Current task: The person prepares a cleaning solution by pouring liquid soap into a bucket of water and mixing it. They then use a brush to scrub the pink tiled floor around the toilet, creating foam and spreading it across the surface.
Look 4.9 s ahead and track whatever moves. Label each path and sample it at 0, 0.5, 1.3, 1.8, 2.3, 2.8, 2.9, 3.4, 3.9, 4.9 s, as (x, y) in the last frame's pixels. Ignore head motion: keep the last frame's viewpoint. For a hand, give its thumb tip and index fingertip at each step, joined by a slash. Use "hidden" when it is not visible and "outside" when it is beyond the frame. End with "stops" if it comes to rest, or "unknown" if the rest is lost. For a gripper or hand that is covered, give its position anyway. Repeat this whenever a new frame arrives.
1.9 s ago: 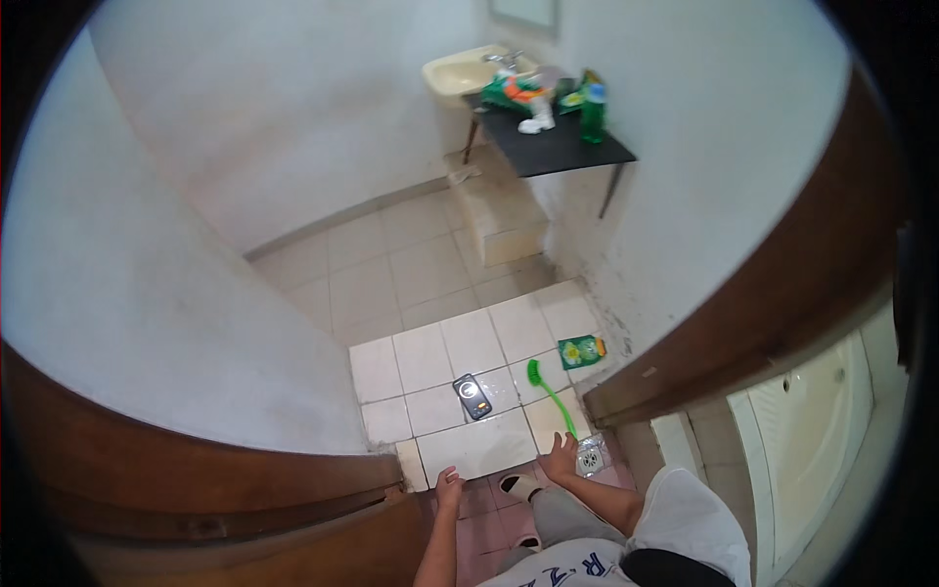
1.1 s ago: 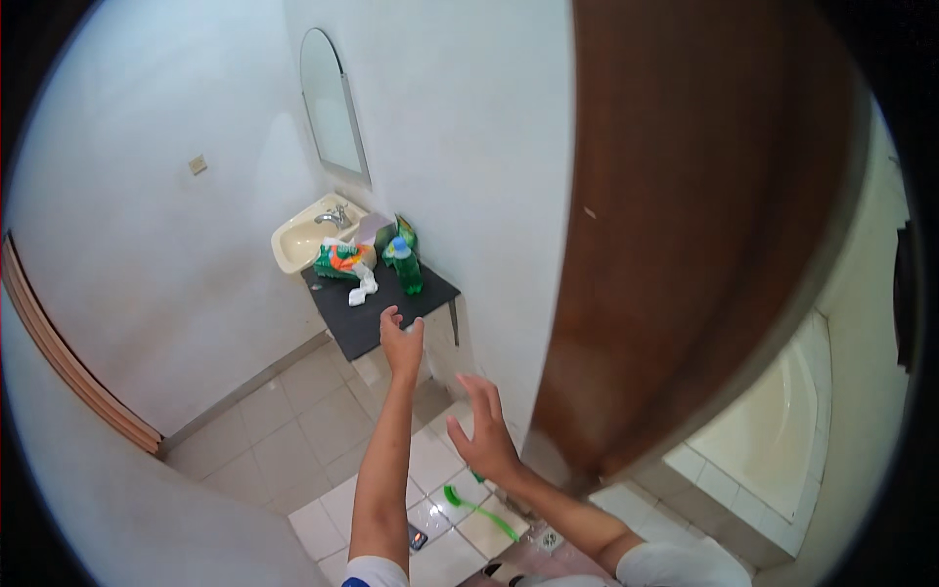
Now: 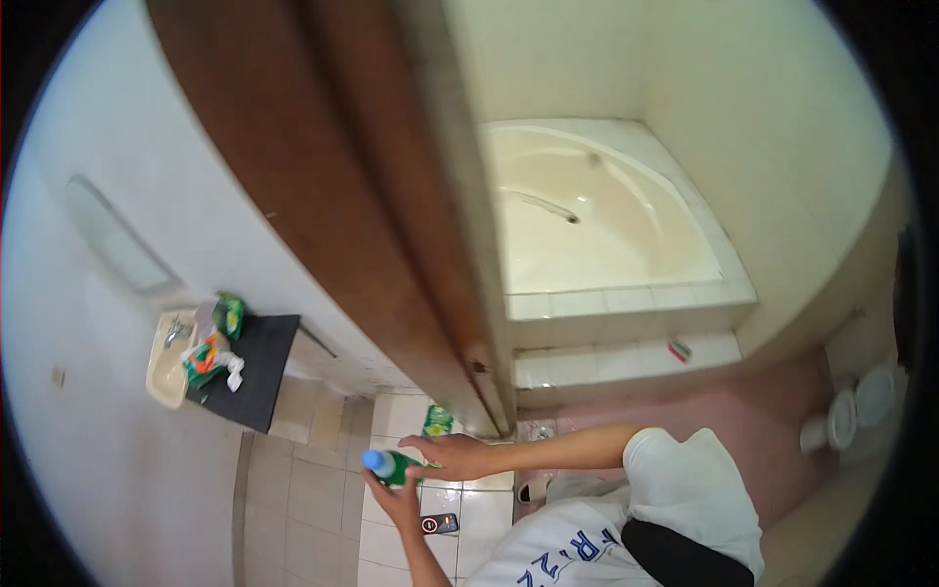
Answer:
plastic bottle of green soap: (396, 468) (537, 467) (791, 379) (820, 357) (856, 351) (869, 362) (867, 363) (874, 341) (873, 333) (879, 330)
blue bottle cap: (371, 459) (594, 450) (817, 364) (865, 326) (887, 323) hidden hidden hidden hidden hidden
left hand: (413, 469)/(367, 462) (613, 471)/(581, 445) (832, 389)/(832, 357) (843, 352)/(852, 343) (875, 347)/(878, 339) (884, 362)/(888, 345) (882, 362)/(887, 344) (887, 341)/(890, 323) (888, 337)/(889, 320) (891, 332)/(892, 318)
right hand: (412, 471)/(409, 450) (601, 461)/(612, 438) (842, 355)/(847, 348) (865, 320)/(868, 311) (886, 332)/(887, 317) unknown

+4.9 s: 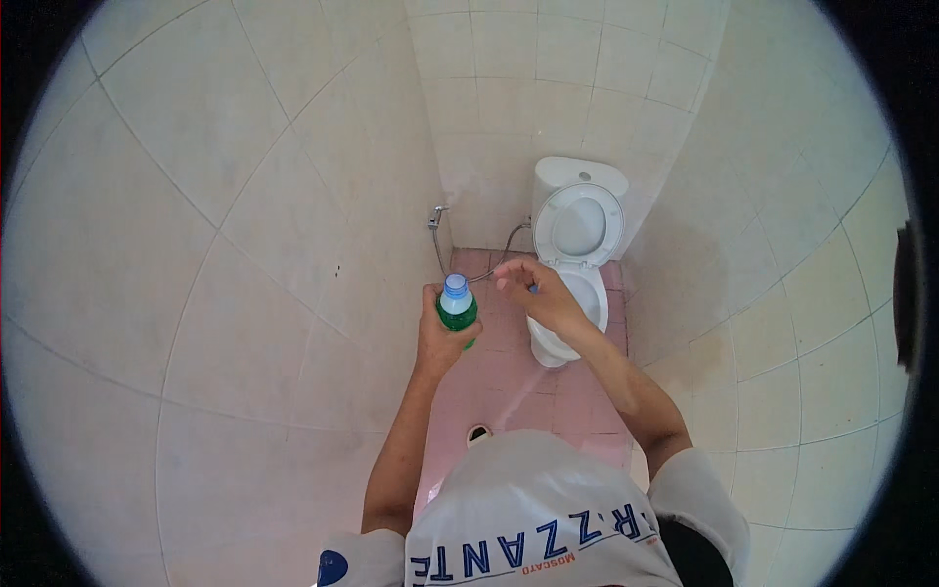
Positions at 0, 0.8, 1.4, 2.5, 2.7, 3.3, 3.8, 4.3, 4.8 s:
plastic bottle of green soap: (456, 307) (424, 344) (404, 581) outside outside outside outside outside hidden
blue bottle cap: (533, 288) (424, 288) outside outside outside hidden hidden hidden hidden
left hand: (478, 319)/(450, 291) (447, 340)/(405, 332) (416, 566)/(379, 581) outside outside outside outside unknown
right hand: (504, 293)/(501, 275) (421, 300)/(410, 295) outside outside outside outside outside outside unknown

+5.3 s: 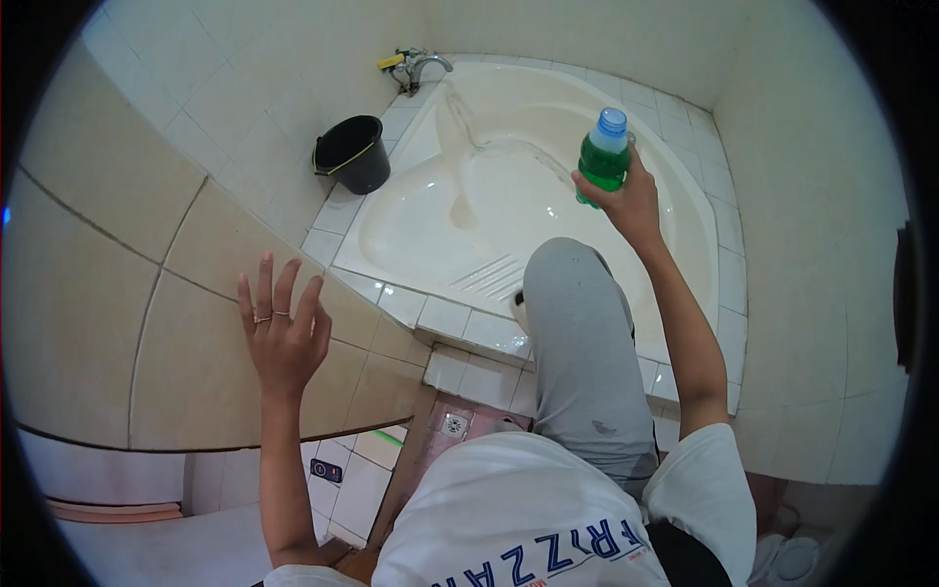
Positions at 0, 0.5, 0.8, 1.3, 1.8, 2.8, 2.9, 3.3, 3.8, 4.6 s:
plastic bottle of green soap: (605, 158) (446, 144) (371, 162) (336, 190) (332, 203) (417, 150) (430, 160) (458, 187) (521, 239) (648, 342)
black bucket with yellow handle: (352, 154) (352, 154) (352, 154) (351, 151) (368, 170) (440, 162) (448, 169) (475, 205) (550, 264) (675, 364)
left hand: (307, 303)/(314, 280) (416, 189)/(391, 170) (394, 159)/(369, 159) (353, 180)/(334, 188) (349, 192)/(327, 200) (411, 179)/(396, 140) (420, 190)/(410, 148) (436, 216)/(436, 166) (493, 269)/(512, 210) (623, 354)/(651, 314)
right hand: (575, 177)/(607, 151) (437, 164)/(450, 137) (376, 181)/(374, 158) (366, 147)/(382, 158) (395, 167)/(394, 166) (510, 145)/(512, 137) (522, 158)/(526, 148) (565, 202)/(571, 193) (654, 283)/(660, 276) (722, 392)/(725, 381)

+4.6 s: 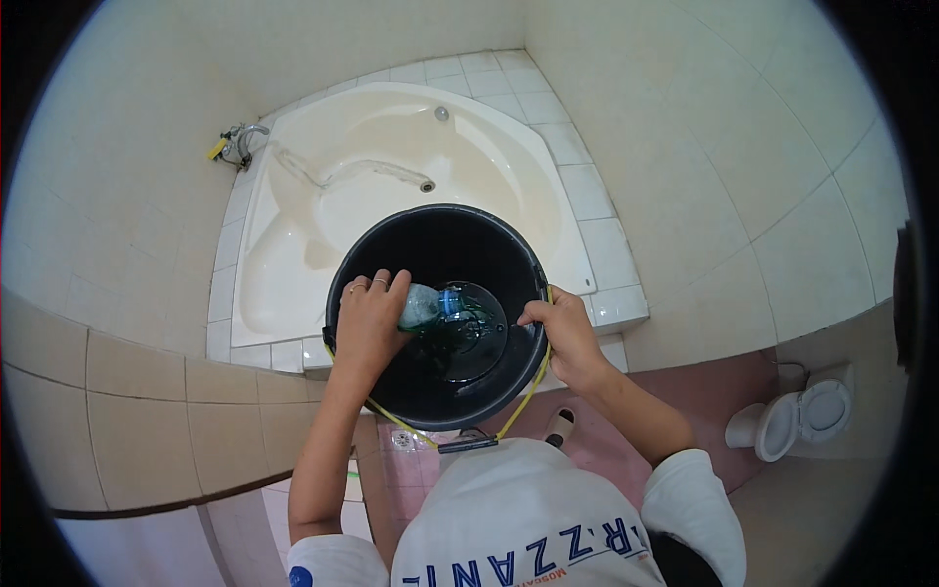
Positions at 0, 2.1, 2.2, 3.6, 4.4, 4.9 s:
plastic bottle of green soap: (418, 307) (595, 325) (595, 325) (519, 394) (462, 379) (426, 341)
blue bottle cap: hidden hidden hidden (556, 382) (447, 339) (420, 328)
black bucket with yellow handle: (439, 317) (621, 268) stops
left hand: (403, 328)/(401, 283) (574, 340)/(551, 321) (576, 340)/(552, 321) (516, 420)/(525, 386) (477, 403)/(481, 370) (448, 352)/(427, 336)
right hand: (525, 317)/(522, 305) (651, 320)/(643, 328) (648, 329)/(640, 337) (537, 400)/(523, 385) (481, 389)/(469, 377) (462, 335)/(470, 328)

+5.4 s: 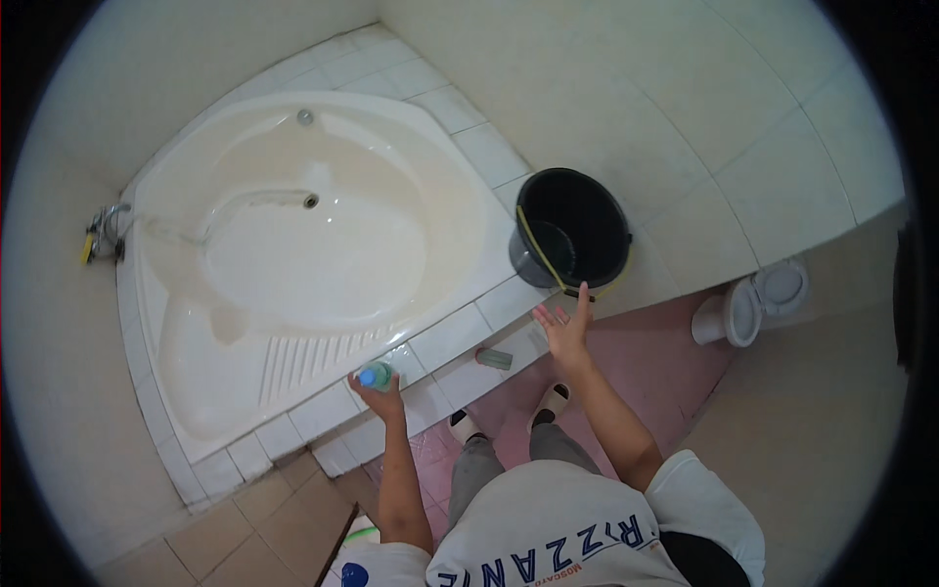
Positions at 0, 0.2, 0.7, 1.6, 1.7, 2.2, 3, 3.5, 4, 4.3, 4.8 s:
black bucket with yellow handle: (569, 230) (581, 232) (591, 297) (736, 348) (744, 339) (762, 296) (776, 246) (774, 244) (778, 241) (782, 243) (817, 241)
chrome bidet sprayer with hose: hidden hidden hidden (750, 200) (750, 200) (750, 200) (750, 200) (750, 200) (736, 203) (759, 195) (805, 182)
left hand: (397, 377)/(353, 372) (402, 394)/(358, 398) (513, 358)/(489, 345) (698, 353)/(694, 344) (709, 342)/(705, 335) (739, 300)/(732, 294) (749, 253)/(742, 252) (762, 230)/(747, 231) (732, 209)/(731, 203) (756, 198)/(753, 195) (804, 185)/(799, 188)
right hand: (579, 287)/(574, 300) (580, 275)/(575, 274) (617, 339)/(616, 334) (746, 387)/(738, 388) (753, 378)/(745, 379) (766, 339)/(761, 342) (791, 259)/(795, 262) (777, 272)/(775, 275) (782, 272)/(779, 273) (786, 273)/(784, 277) (818, 274)/(817, 277)

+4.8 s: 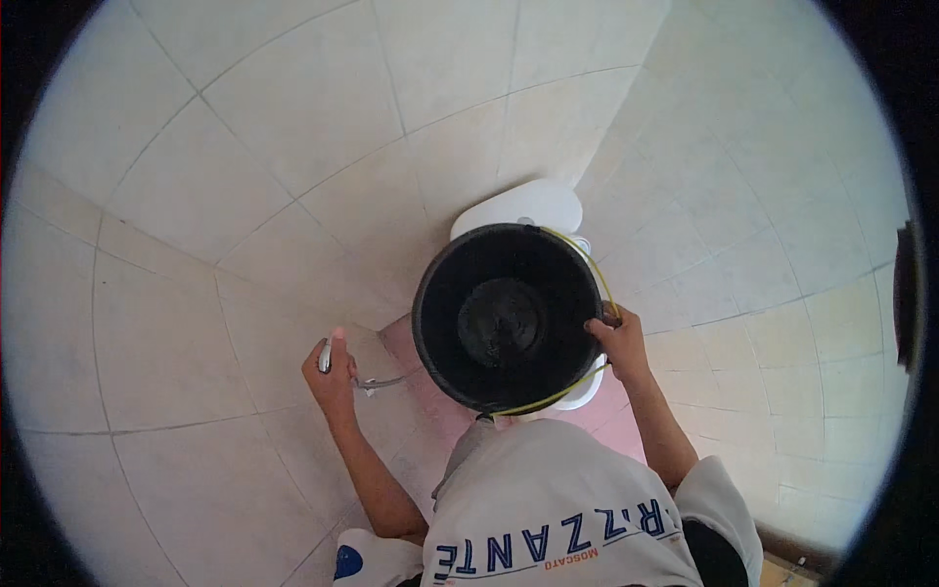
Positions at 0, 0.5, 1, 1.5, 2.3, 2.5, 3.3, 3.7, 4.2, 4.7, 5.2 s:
black bucket with yellow handle: (508, 318) (512, 316) (516, 311) (519, 312) (519, 319) (520, 322) (528, 353) (530, 362) (534, 372) (533, 383) (529, 382)
chrome bidet sprayer with hose: (326, 357) (472, 317) (486, 329) (486, 333) (494, 348) (500, 351) (501, 368) (506, 375) (505, 383) stops
left hand: (331, 334)/(344, 359) (473, 298)/(456, 327) (484, 304)/(466, 329) (481, 309)/(463, 336) (493, 327)/(474, 349) (496, 331)/(478, 352) (499, 360)/(487, 376) (502, 370)/(491, 383) (502, 379)/(493, 393) (504, 384)/(493, 397) (507, 386)/(498, 398)
right hand: (590, 325)/(588, 309) (587, 331)/(586, 316) (584, 327)/(584, 314) (585, 328)/(584, 317) (584, 334)/(583, 326) (583, 337)/(583, 328) (579, 365)/(580, 361) (572, 375)/(574, 372) (573, 389)/(574, 385) (570, 399)/(574, 394) (568, 398)/(573, 394)

